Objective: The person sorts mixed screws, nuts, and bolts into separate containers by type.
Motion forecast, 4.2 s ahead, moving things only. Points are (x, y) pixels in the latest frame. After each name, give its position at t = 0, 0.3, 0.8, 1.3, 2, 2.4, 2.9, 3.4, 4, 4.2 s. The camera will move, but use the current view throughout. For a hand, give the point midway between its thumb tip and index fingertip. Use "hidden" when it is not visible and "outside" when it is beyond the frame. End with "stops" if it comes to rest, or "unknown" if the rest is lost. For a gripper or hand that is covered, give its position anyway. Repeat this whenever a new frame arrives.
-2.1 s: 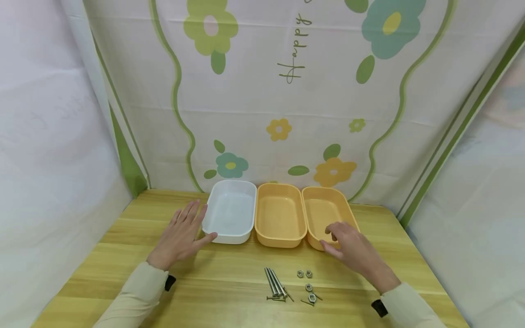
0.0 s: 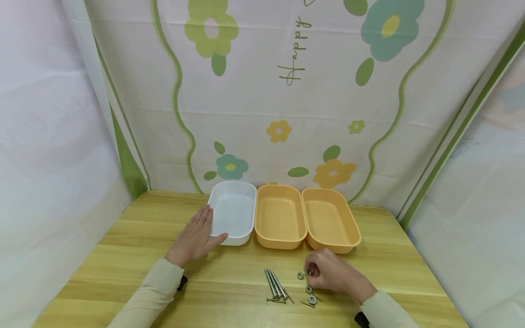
silver hex nut: (309, 272) (308, 268) (303, 253) (284, 235) (253, 219) (239, 216) (236, 213) (239, 220) stops
right hand: (309, 279) (309, 275) (303, 260) (285, 240) (252, 224) (238, 222) (235, 215) (241, 210) (270, 219) (282, 232)

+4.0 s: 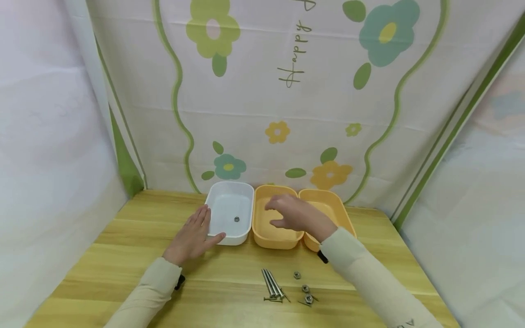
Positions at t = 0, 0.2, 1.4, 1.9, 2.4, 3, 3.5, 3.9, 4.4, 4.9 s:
silver hex nut: (297, 274) (297, 274) (298, 275) (298, 273) (298, 272) (289, 258) (272, 249) (259, 236) (245, 224) (237, 217)
right hand: (268, 219) (280, 232) (296, 279) (295, 281) (299, 282) (290, 264) (272, 254) (258, 242) (242, 229) (233, 220)

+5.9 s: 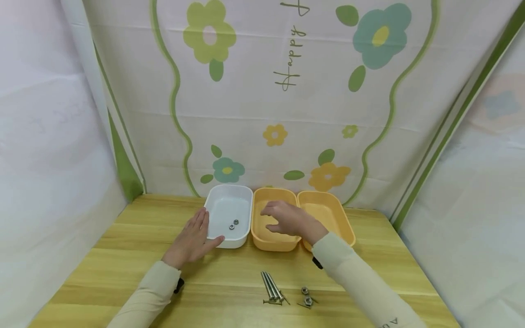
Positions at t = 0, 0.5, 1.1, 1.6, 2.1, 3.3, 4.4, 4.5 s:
silver hex nut: (308, 301) (308, 301) (308, 301) (309, 301) (308, 301) (295, 274) (245, 225) (243, 222)
right hand: (263, 224) (285, 250) (305, 294) (314, 306) (311, 307) (298, 281) (246, 230) (244, 227)

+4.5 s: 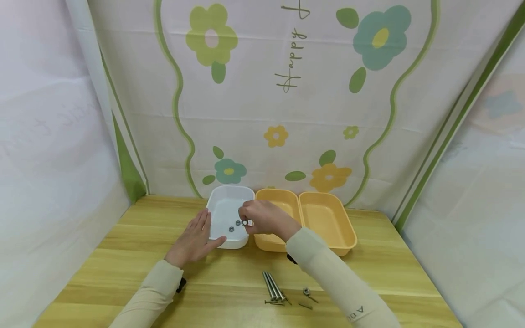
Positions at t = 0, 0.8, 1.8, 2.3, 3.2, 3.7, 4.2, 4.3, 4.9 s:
silver hex nut: (306, 291) (306, 291) (306, 291) (306, 291) (307, 290) (307, 289) (305, 273) (303, 268) (283, 249)
right hand: (245, 228) (242, 222) (299, 243) (310, 269) (304, 298) (306, 297) (306, 281) (304, 276) (284, 254)

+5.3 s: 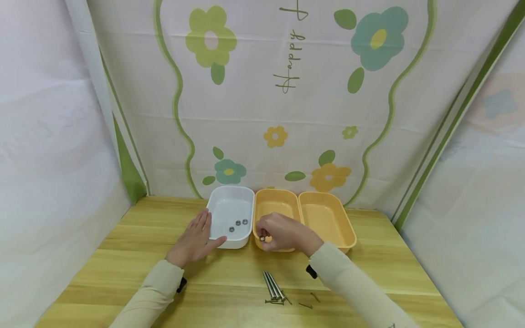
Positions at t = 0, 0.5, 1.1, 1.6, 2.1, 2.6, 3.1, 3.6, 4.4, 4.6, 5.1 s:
silver hex nut: (262, 238) (241, 227) (243, 233) (243, 233) (243, 233) (243, 233) hidden hidden hidden hidden hidden
small thin screw: (316, 297) (316, 297) (316, 297) (316, 297) (316, 297) (316, 297) (316, 297) (316, 297) (316, 293) (316, 293) (312, 277)
right hand: (262, 243) (240, 232) (240, 221) (254, 222) (279, 234) (310, 266) (319, 288) (315, 297) (314, 298) (317, 298) (318, 289)

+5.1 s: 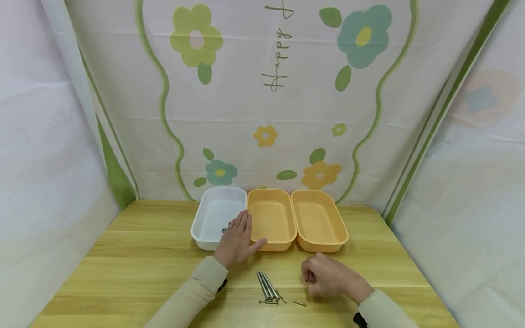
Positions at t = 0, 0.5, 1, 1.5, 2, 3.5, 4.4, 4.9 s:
small thin screw: (305, 275) (300, 259) (290, 237) (283, 224) stops
right hand: (312, 287) (302, 263) (291, 242) (282, 226) (277, 224) (297, 258) (302, 311) (300, 311)

